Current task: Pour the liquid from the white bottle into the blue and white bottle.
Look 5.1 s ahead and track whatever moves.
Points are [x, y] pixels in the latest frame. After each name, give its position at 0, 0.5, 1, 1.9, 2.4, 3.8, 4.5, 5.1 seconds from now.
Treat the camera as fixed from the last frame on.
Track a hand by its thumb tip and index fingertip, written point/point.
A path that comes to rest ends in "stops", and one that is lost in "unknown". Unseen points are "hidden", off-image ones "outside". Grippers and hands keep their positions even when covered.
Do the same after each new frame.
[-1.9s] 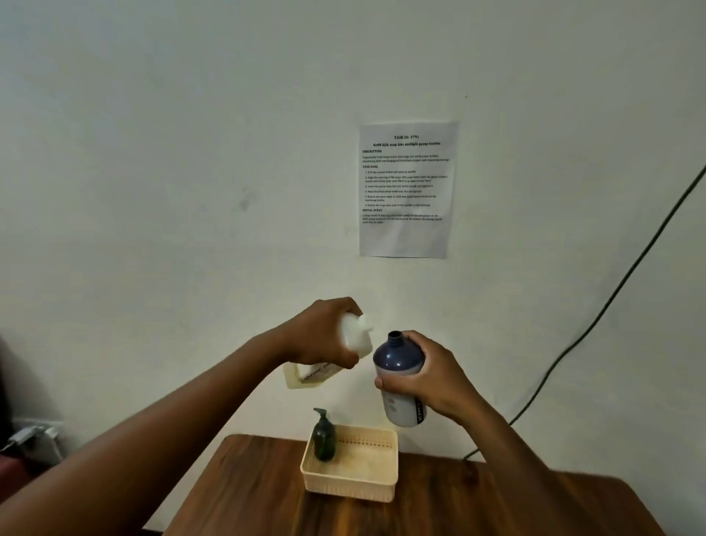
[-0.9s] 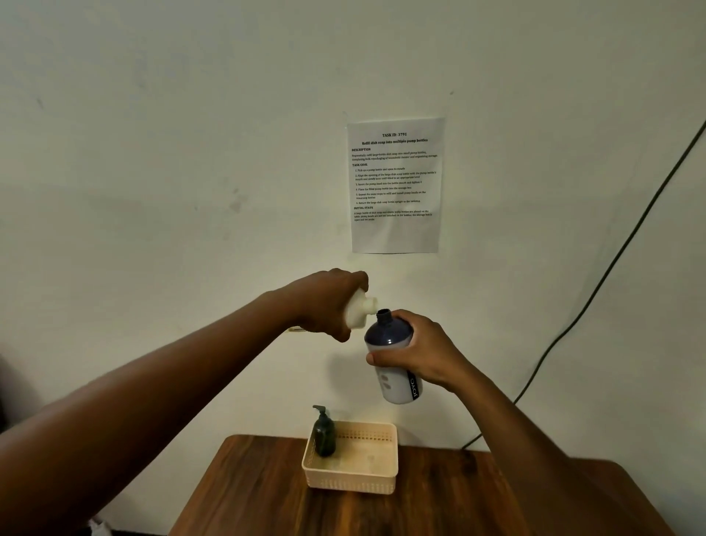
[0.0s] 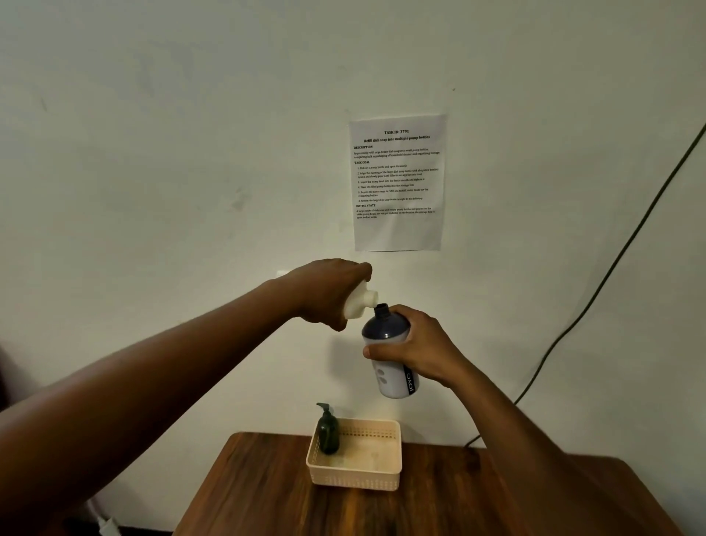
large translucent white bottle: [331, 294] [329, 287] [328, 281] [329, 275] [329, 273] [329, 267] [330, 264] [331, 261]
left hand: [343, 317]/[360, 282] [338, 314]/[360, 276] [339, 307]/[362, 270] [340, 302]/[366, 265] [340, 301]/[367, 264] [339, 296]/[366, 261] stops
right hand: [365, 348]/[379, 319] [363, 346]/[378, 317] [362, 343]/[378, 315] [364, 341]/[380, 311] [364, 340]/[381, 312] [364, 336]/[380, 310] stops

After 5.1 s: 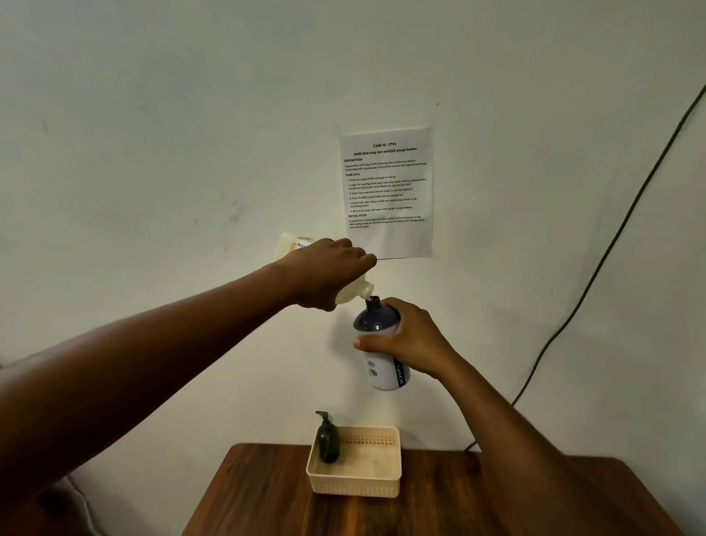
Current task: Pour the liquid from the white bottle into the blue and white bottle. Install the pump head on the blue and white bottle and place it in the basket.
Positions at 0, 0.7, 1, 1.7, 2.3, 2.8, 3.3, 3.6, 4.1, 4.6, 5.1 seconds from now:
large translucent white bottle: [323, 270] [322, 266] [321, 265] [321, 261] [310, 298] [283, 399] [274, 499] outside outside stops
blue and white bottle: [381, 345] [379, 345] [379, 344] [377, 342] [369, 352] [346, 389] [322, 436] [320, 457] [326, 469] [361, 458] [470, 477]
left hand: [330, 299]/[358, 268] [329, 295]/[358, 267] [329, 293]/[358, 266] [332, 285]/[358, 264] [322, 321]/[337, 280] [304, 404]/[291, 367] [289, 503]/[275, 473] outside/[278, 507] outside [327, 531]/[296, 499] outside/[424, 513]
right hand: [355, 338]/[372, 311] [354, 337]/[371, 312] [354, 338]/[371, 312] [354, 335]/[369, 309] [344, 350]/[360, 319] [322, 395]/[340, 356] [301, 449]/[320, 405] [301, 470]/[319, 427] [307, 483]/[325, 439] [341, 471]/[360, 428] [446, 486]/[466, 446]

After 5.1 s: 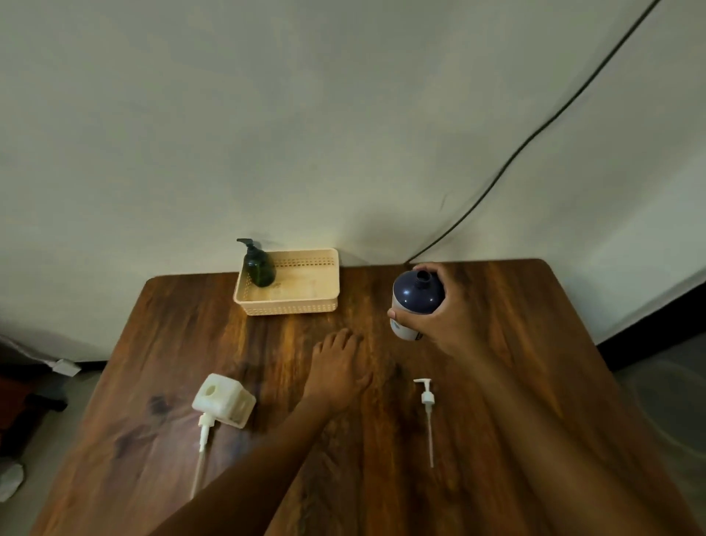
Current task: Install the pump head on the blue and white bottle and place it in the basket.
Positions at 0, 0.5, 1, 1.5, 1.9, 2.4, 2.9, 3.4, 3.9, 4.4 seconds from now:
blue and white bottle: [415, 304] [477, 320] [483, 322] [459, 321] [352, 297] [217, 271] [140, 239] [142, 216] [159, 187] [170, 171]
small white pump head: [427, 398] [427, 398] [432, 404] [391, 365] [292, 300] [115, 179] outside outside [62, 51] [89, 33]
left hand: [375, 364]/[360, 330] [445, 388]/[438, 362] [442, 392]/[442, 384] [403, 356]/[403, 340] [305, 301]/[298, 280] [140, 173]/[121, 141] outside outside [115, 57]/outside [125, 60]/outside
right hand: [387, 315]/[414, 271] [454, 331]/[477, 290] [461, 333]/[483, 294] [434, 333]/[456, 292] [327, 315]/[345, 264] [181, 283]/[204, 222] [87, 248]/[116, 175] [79, 220]/[118, 148] [87, 166]/[140, 114] [97, 150]/[143, 101]

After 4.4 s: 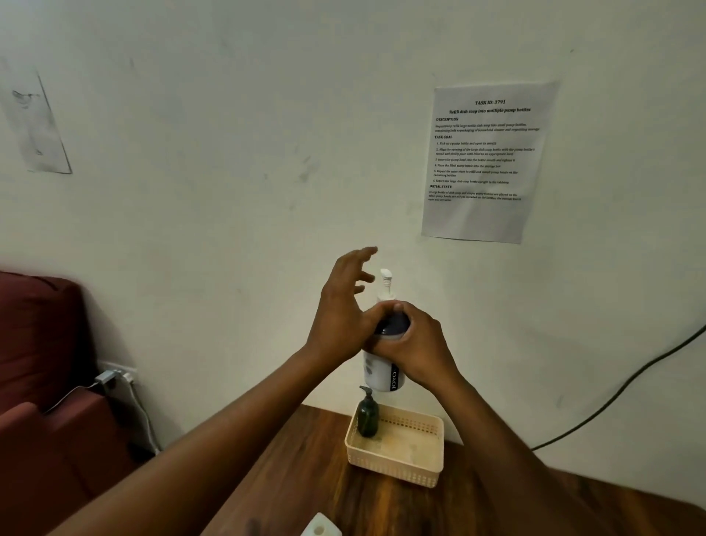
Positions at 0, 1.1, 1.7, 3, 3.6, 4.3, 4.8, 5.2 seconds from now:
blue and white bottle: [386, 348] [403, 341] [406, 337] [409, 340] [423, 338] [402, 367] [392, 399] [389, 412]
small white pump head: [387, 291] [406, 281] [407, 276] [408, 277] [422, 285] [405, 337] [396, 381] [394, 399]
left hand: [396, 301]/[377, 255] [410, 293]/[409, 283] [413, 290]/[410, 282] [415, 291]/[407, 291] [400, 271]/[386, 242] [371, 350]/[359, 314] [369, 390]/[359, 357] [371, 407]/[361, 376]
right hand: [360, 333]/[381, 309] [377, 325]/[398, 296] [379, 321]/[400, 292] [380, 326]/[400, 297] [396, 326]/[416, 298] [383, 366]/[404, 334] [377, 404]/[397, 377] [377, 420]/[394, 394]

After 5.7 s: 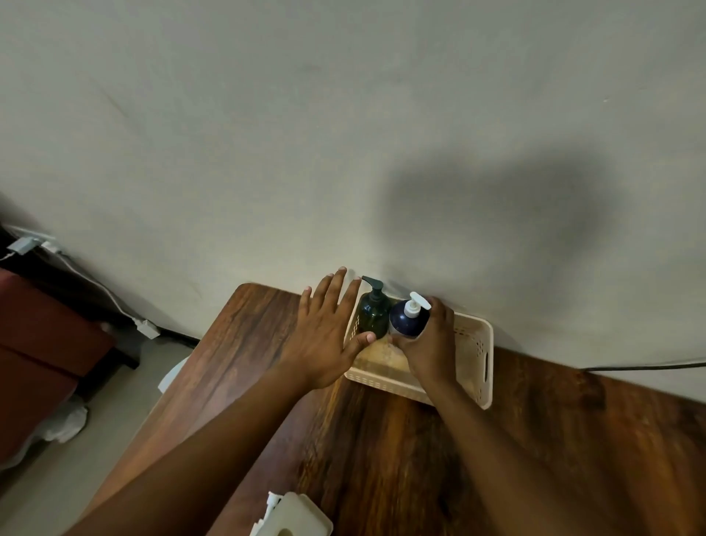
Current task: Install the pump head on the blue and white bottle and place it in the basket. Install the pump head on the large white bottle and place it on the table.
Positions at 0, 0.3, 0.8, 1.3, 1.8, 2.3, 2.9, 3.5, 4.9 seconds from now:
large translucent white bottle: [295, 518] [295, 518] [295, 518] outside [305, 520] [367, 504] [403, 517] outside hidden
large white pump head with long tube: [265, 516] [265, 516] [265, 516] [265, 516] [265, 516] [286, 496] [305, 446] [607, 68] hidden
left hand: [373, 328]/[356, 276] [371, 345]/[350, 287] [289, 451]/[254, 375] outside/[200, 468] [250, 519]/[231, 462] [292, 524]/[285, 486] [308, 478]/[317, 454] outside unknown
right hand: [387, 337]/[424, 301] [393, 356]/[441, 309] [352, 485]/[391, 385] outside/[316, 473] outside/[314, 479] outside/[383, 458] outside/[422, 465] outside unknown

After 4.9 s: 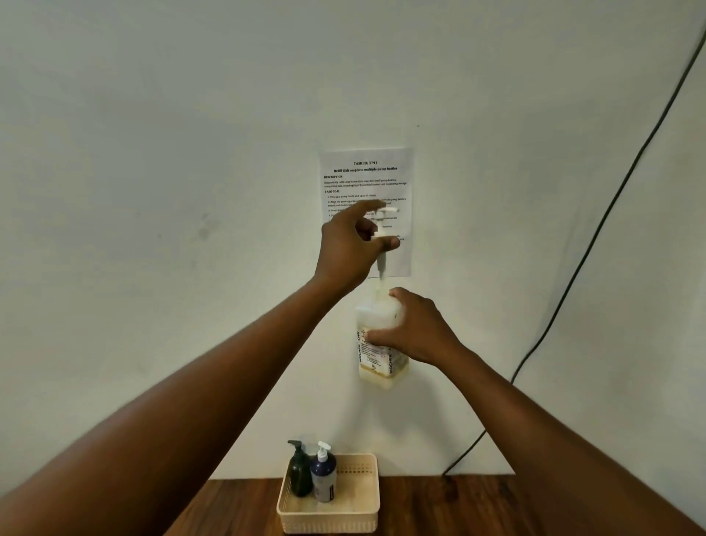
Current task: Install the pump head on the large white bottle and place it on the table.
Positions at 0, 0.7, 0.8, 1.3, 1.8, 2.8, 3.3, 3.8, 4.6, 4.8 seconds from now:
large translucent white bottle: [382, 340] [387, 322] [388, 322] [391, 321] [389, 322] [392, 315] [390, 315] [392, 320] [407, 344] [413, 360]
large white pump head with long tube: [383, 232] [389, 259] [389, 258] [390, 256] [387, 253] [395, 244] [393, 245] [396, 250] [409, 286] [415, 308]
left hand: [397, 240]/[383, 205] [400, 271]/[389, 233] [400, 272]/[388, 233] [407, 263]/[378, 228] [410, 263]/[384, 249] [401, 251]/[397, 255] [397, 251]/[391, 254] [396, 262]/[394, 253] [383, 308]/[361, 269] [388, 331]/[365, 287]
right hand: [364, 334]/[384, 304] [368, 316]/[384, 283] [370, 315]/[385, 285] [369, 312]/[386, 281] [369, 313]/[384, 280] [374, 307]/[387, 274] [371, 306]/[387, 277] [374, 311]/[389, 285] [390, 334]/[402, 303] [397, 352]/[409, 321]

